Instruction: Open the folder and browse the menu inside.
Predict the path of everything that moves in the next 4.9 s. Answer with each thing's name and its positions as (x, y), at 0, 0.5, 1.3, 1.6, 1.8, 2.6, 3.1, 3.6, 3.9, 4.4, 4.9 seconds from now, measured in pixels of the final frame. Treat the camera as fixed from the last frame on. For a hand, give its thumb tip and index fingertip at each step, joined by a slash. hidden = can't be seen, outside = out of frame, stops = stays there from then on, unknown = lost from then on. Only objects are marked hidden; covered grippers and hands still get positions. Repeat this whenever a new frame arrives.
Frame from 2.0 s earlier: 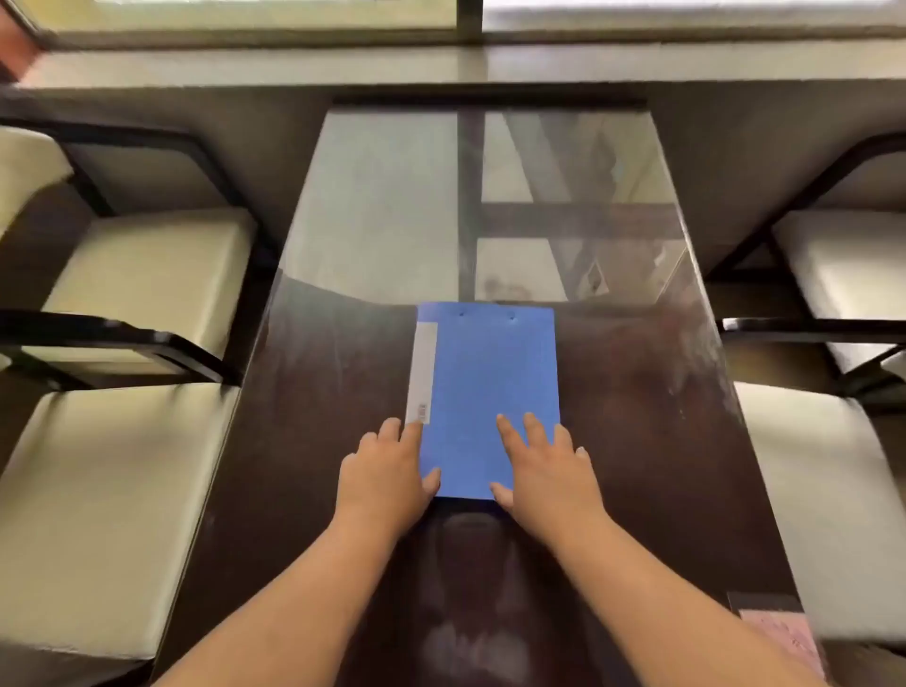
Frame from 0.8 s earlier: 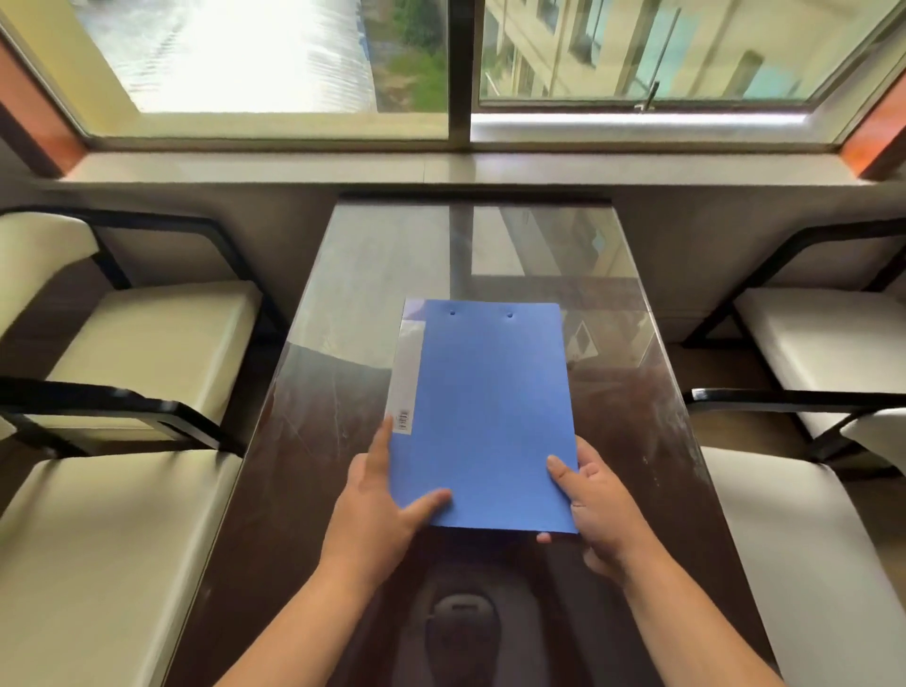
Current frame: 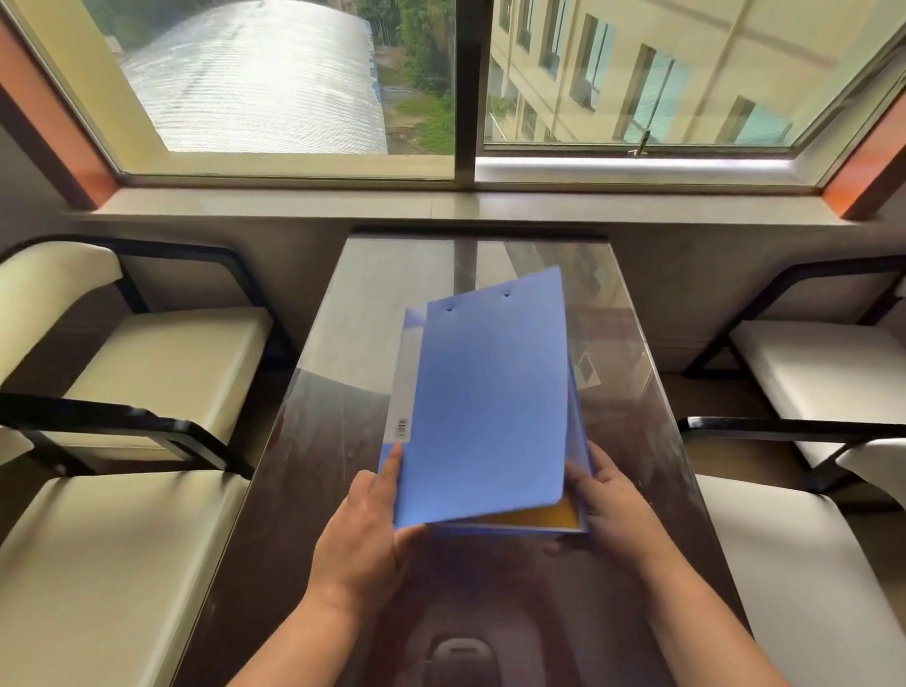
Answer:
blue menu folder: (484, 404) (421, 371) (412, 383) (423, 376) (424, 362) (422, 358) (427, 358) (445, 360) (442, 360) (430, 353) (440, 348)
left hand: (431, 521)/(394, 440) (347, 469)/(369, 525) (516, 481)/(481, 443) (522, 476)/(493, 452) (531, 471)/(497, 434) (498, 447)/(489, 462) (460, 430)/(463, 445) (313, 442)/(334, 465) (458, 449)/(436, 450) (527, 462)/(504, 443) (474, 430)/(474, 438)
right hand: (557, 459)/(550, 445) (585, 450)/(572, 439) (569, 450)/(550, 439) (574, 436)/(549, 431) (579, 431)/(551, 423) (586, 421)/(559, 414) (593, 422)/(568, 413) (613, 428)/(587, 416) (605, 424)/(578, 413) (596, 422)/(568, 414) (607, 415)/(576, 406)

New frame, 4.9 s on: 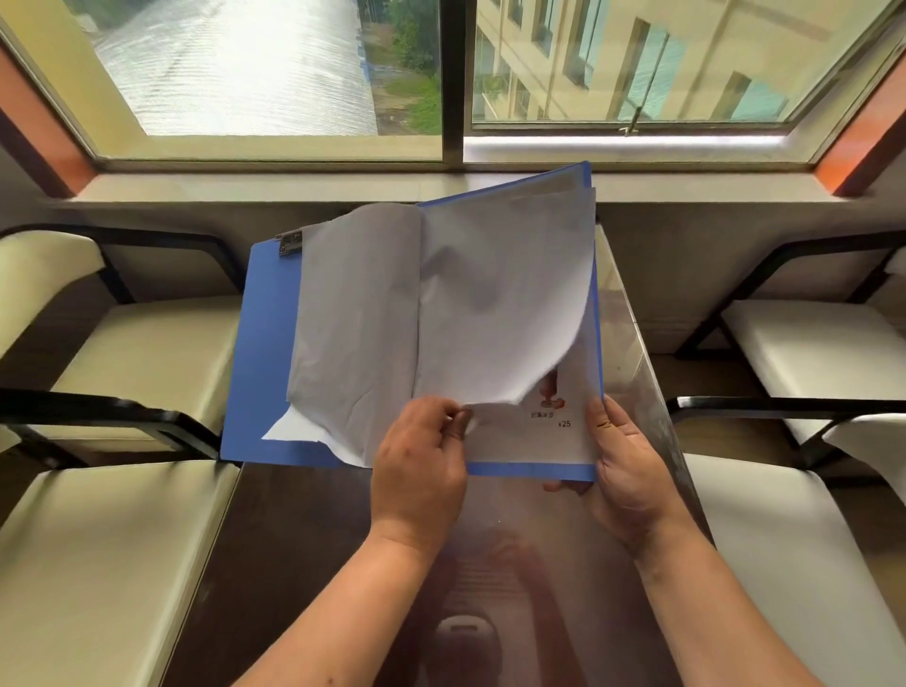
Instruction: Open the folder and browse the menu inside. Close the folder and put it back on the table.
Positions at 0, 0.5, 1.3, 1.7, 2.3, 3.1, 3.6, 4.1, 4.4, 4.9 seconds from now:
blue menu folder: (422, 331) (433, 316) (416, 324) (417, 321) (406, 323) (477, 326) (462, 333) (471, 345) (475, 396) (463, 594)
left hand: (458, 414)/(458, 422) (379, 396)/(348, 428) (342, 413)/(349, 405) (344, 409)/(349, 401) (353, 404)/(379, 415) (416, 429)/(359, 367) (383, 418)/(370, 414) (392, 428)/(378, 422) (405, 486)/(387, 480) outside/(373, 686)
right hand: (591, 396)/(559, 387) (603, 382)/(574, 368) (596, 390)/(568, 377) (596, 386)/(570, 374) (596, 388)/(568, 378) (546, 410)/(541, 381) (546, 404)/(528, 385) (551, 411)/(537, 393) (550, 466)/(539, 449) (533, 674)/(542, 672)

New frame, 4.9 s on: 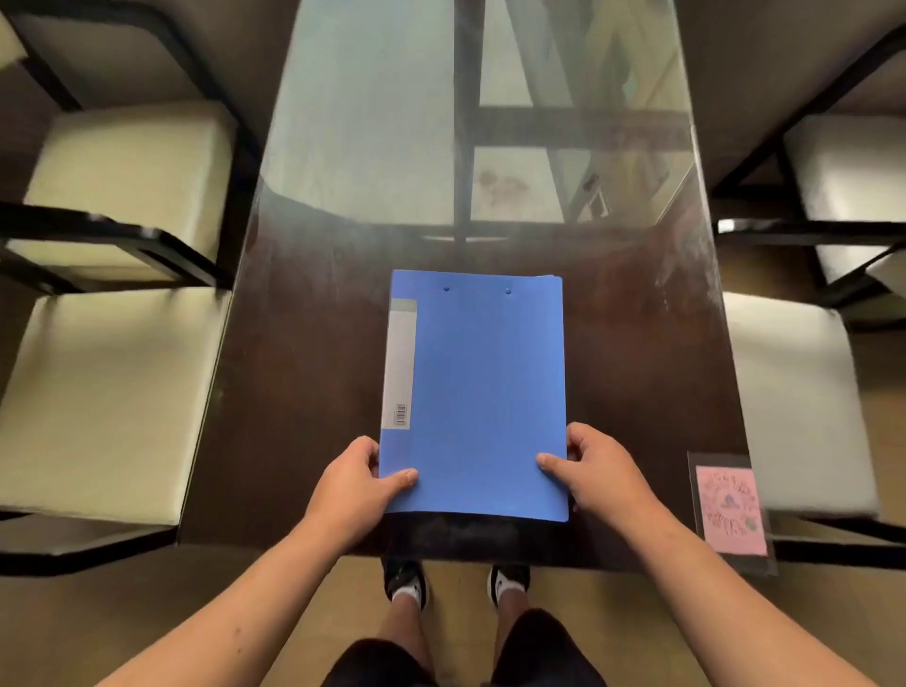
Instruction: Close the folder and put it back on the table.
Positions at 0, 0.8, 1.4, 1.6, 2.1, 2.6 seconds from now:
blue menu folder: (474, 392) (471, 435) (473, 437) (476, 436) (551, 441) (595, 444)
left hand: (415, 468)/(389, 464) (427, 531)/(389, 449) (437, 519)/(430, 439) (441, 529)/(433, 447) (511, 553)/(502, 462) (582, 556)/(560, 458)
right hand: (540, 457)/(549, 456) (530, 498)/(563, 496) (439, 530)/(424, 470) (442, 534)/(430, 472) (524, 536)/(513, 480) (573, 545)/(562, 487)

